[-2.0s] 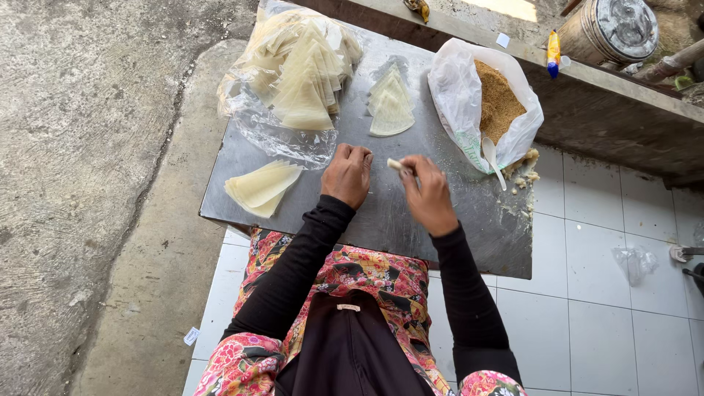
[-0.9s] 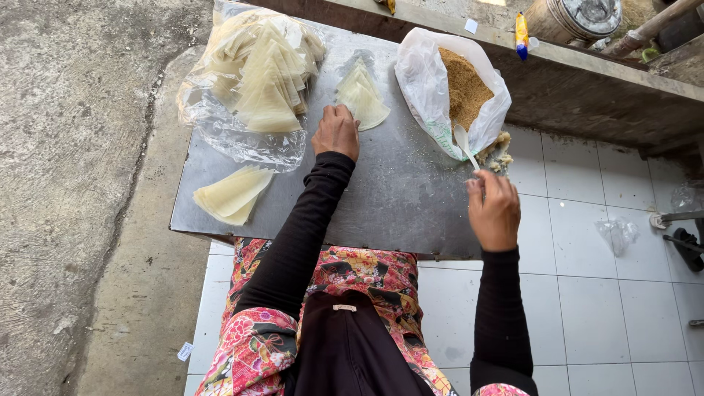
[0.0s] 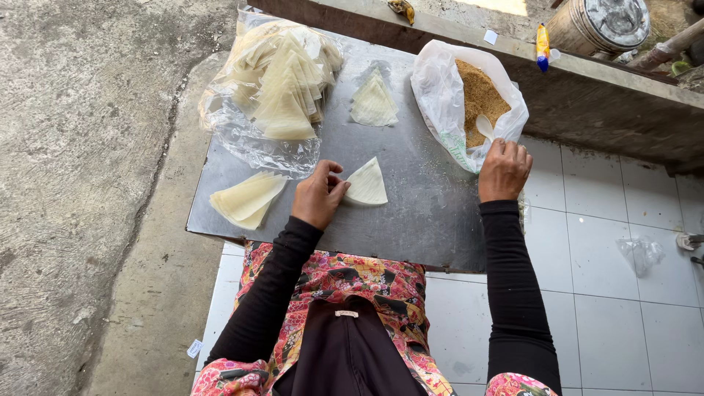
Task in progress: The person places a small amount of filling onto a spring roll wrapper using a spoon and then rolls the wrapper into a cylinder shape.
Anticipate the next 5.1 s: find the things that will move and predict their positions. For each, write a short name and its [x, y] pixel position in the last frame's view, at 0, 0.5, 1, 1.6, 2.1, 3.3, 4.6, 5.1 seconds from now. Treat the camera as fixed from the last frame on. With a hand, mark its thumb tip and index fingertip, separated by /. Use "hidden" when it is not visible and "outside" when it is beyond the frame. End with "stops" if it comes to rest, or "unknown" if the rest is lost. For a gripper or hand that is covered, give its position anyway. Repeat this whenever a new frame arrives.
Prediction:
white plastic spoon: [489, 133] [488, 140] [401, 181] [372, 191] [413, 175] [494, 139] [454, 162] [472, 145]
left hand: [347, 183]/[337, 170] [342, 184]/[335, 182] [342, 187]/[335, 186] [341, 187]/[335, 186] [340, 185]/[335, 185] [341, 185]/[338, 182] stops
right hand: [497, 148]/[501, 141] [500, 150]/[501, 149] [424, 189]/[419, 185] [401, 204]/[394, 195] [438, 193]/[439, 185] [510, 151]/[510, 148] [480, 174]/[479, 174] [486, 162]/[493, 147]

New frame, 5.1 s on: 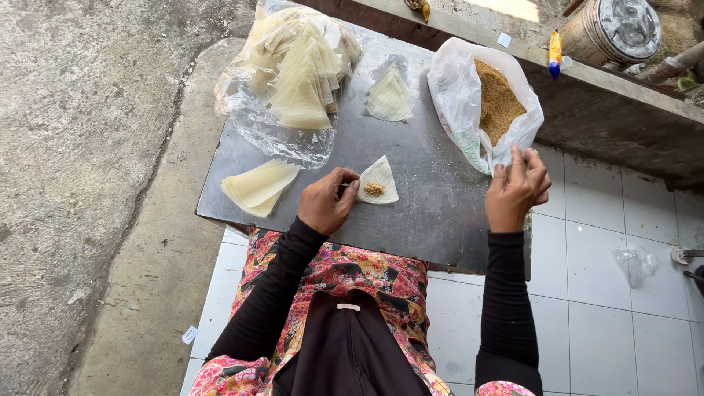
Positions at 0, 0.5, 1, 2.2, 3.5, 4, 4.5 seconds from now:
triangular spring roll wrapper: [377, 184] [380, 184] [376, 180] [379, 177] [383, 171] stops
left hand: [356, 183]/[353, 177] [365, 187]/[363, 181] [368, 191]/[368, 180] [370, 197]/[372, 186] [371, 183]/[369, 180] [371, 180]/[365, 171] [373, 180]/[367, 172]
right hand: [499, 167]/[508, 152] [404, 205]/[399, 193] [387, 195]/[385, 188] [380, 203]/[381, 188] [383, 189]/[382, 179] [379, 183]/[381, 178] [381, 181]/[382, 173]

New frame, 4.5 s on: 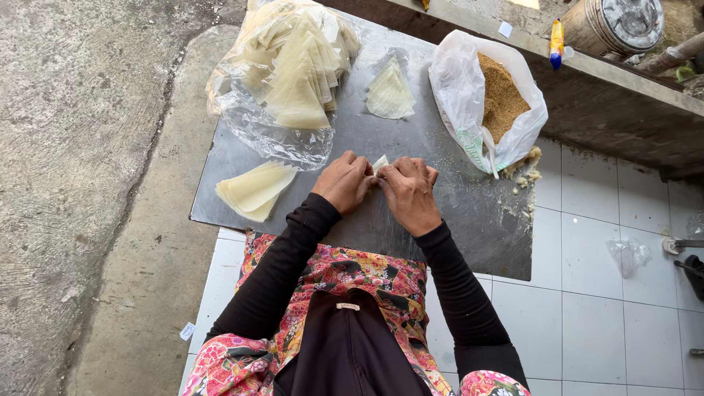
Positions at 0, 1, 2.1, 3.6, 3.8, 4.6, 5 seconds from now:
white plastic spoon: [489, 150] [489, 150] [489, 150] [486, 151] [488, 146] [485, 144] [506, 144]
triangular spring roll wrapper: [380, 167] [375, 162] [387, 197] hidden hidden hidden hidden
triangular spring roll wrapper: [389, 97] [389, 97] [389, 97] [379, 197] [378, 197] stops
left hand: [370, 180]/[364, 172] [367, 157]/[362, 154] [362, 153]/[358, 152] [352, 196]/[342, 197] stops
right hand: [379, 181]/[380, 174] [391, 175]/[384, 152] [398, 203]/[395, 195] [482, 168]/[493, 158] [487, 168]/[495, 162] [492, 155]/[496, 154] [511, 156]/[513, 155]

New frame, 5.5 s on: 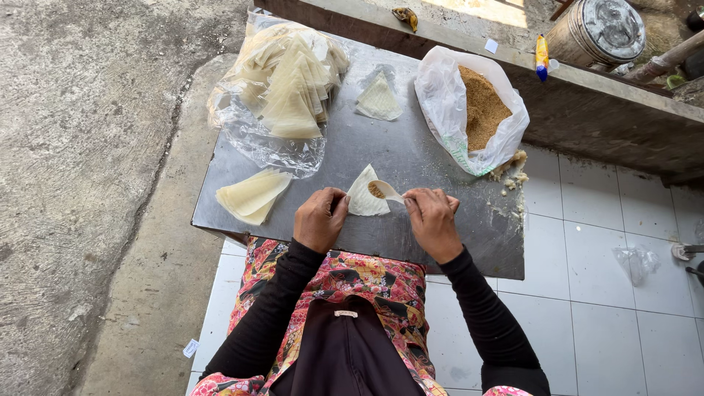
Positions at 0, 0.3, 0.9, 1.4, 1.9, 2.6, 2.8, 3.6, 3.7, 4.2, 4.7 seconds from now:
white plastic spoon: [388, 192] [374, 196] [424, 172] [481, 149] stops
triangular spring roll wrapper: [366, 195] [366, 193] [364, 193] [368, 194] [367, 193] [365, 187] [364, 187] [365, 184] stops
left hand: [345, 198]/[340, 197] [345, 198]/[341, 195] [341, 195]/[339, 190] [344, 200]/[343, 193] [356, 204]/[354, 197] [358, 208]/[359, 200] [360, 212]/[359, 201] [358, 201]/[358, 194] [360, 196]/[357, 190] [362, 190]/[357, 183] [361, 195]/[357, 190]
right hand: [407, 201]/[406, 198] [401, 208]/[396, 197] [439, 186]/[442, 183] [468, 168]/[474, 158] [388, 212]/[385, 202] [370, 214]/[369, 202] [373, 215]/[369, 202] [374, 201]/[374, 192] [374, 196]/[373, 188] [375, 195]/[371, 188] [370, 198]/[370, 193]

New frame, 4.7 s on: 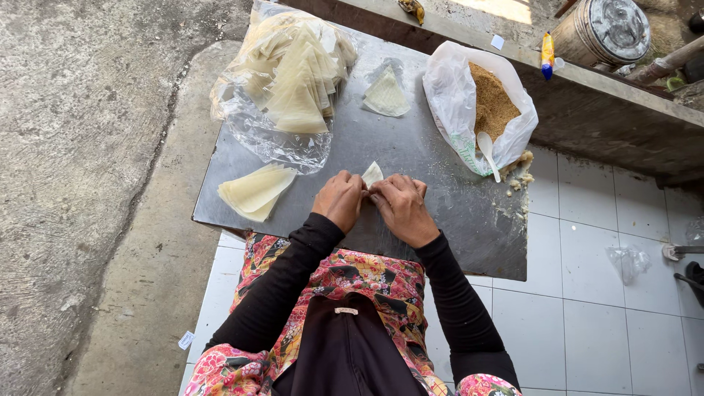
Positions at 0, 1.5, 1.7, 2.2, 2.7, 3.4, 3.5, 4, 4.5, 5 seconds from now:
triangular spring roll wrapper: [372, 179] [373, 174] [372, 173] [371, 159] [372, 154] hidden hidden hidden hidden hidden
triangular spring roll wrapper: [386, 97] [386, 97] [386, 97] [386, 97] [386, 97] [386, 97] [386, 97] [389, 94] [381, 131] [366, 186]
left hand: [363, 193]/[359, 188] [361, 184]/[360, 179] [360, 181]/[360, 176] [355, 172]/[356, 165] [355, 171]/[355, 165] [372, 109]/[359, 97] [374, 106]/[359, 97] [373, 106]/[363, 99] [364, 131]/[356, 131] [340, 183]/[336, 180]
right hand: [373, 197]/[373, 192] [377, 185]/[374, 178] [381, 194]/[375, 175] [392, 164]/[378, 139] [375, 159]/[377, 150] [365, 262]/[370, 244] [364, 272]/[367, 250] [404, 277]/[402, 251] [469, 209]/[471, 193] [484, 169]/[493, 165]

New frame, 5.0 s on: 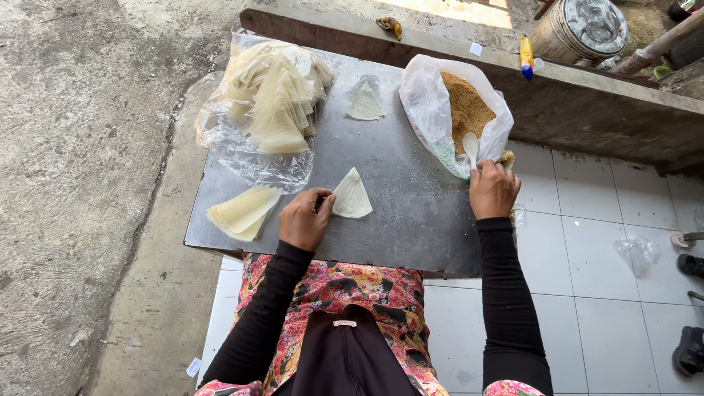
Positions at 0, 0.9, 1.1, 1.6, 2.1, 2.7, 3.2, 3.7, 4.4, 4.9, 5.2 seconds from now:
white plastic spoon: [472, 153] [472, 148] [458, 153] [364, 203] [367, 197] [479, 156] [461, 148] stops
left hand: [331, 197]/[327, 193] [331, 201]/[326, 199] [331, 202]/[327, 200] [330, 202]/[328, 198] [330, 199]/[328, 195] [330, 200]/[329, 191] [337, 203]/[336, 195] [343, 207]/[342, 196] [349, 216]/[347, 202] [348, 211]/[347, 201] [345, 200]/[342, 196]
right hand: [474, 172]/[481, 166] [483, 159]/[485, 158] [472, 170]/[472, 168] [395, 214]/[389, 207] [399, 211]/[395, 207] [491, 169]/[495, 168] [382, 215]/[378, 205] [359, 210]/[359, 202] [360, 210]/[355, 201] [358, 206]/[356, 198] [359, 200]/[356, 192]

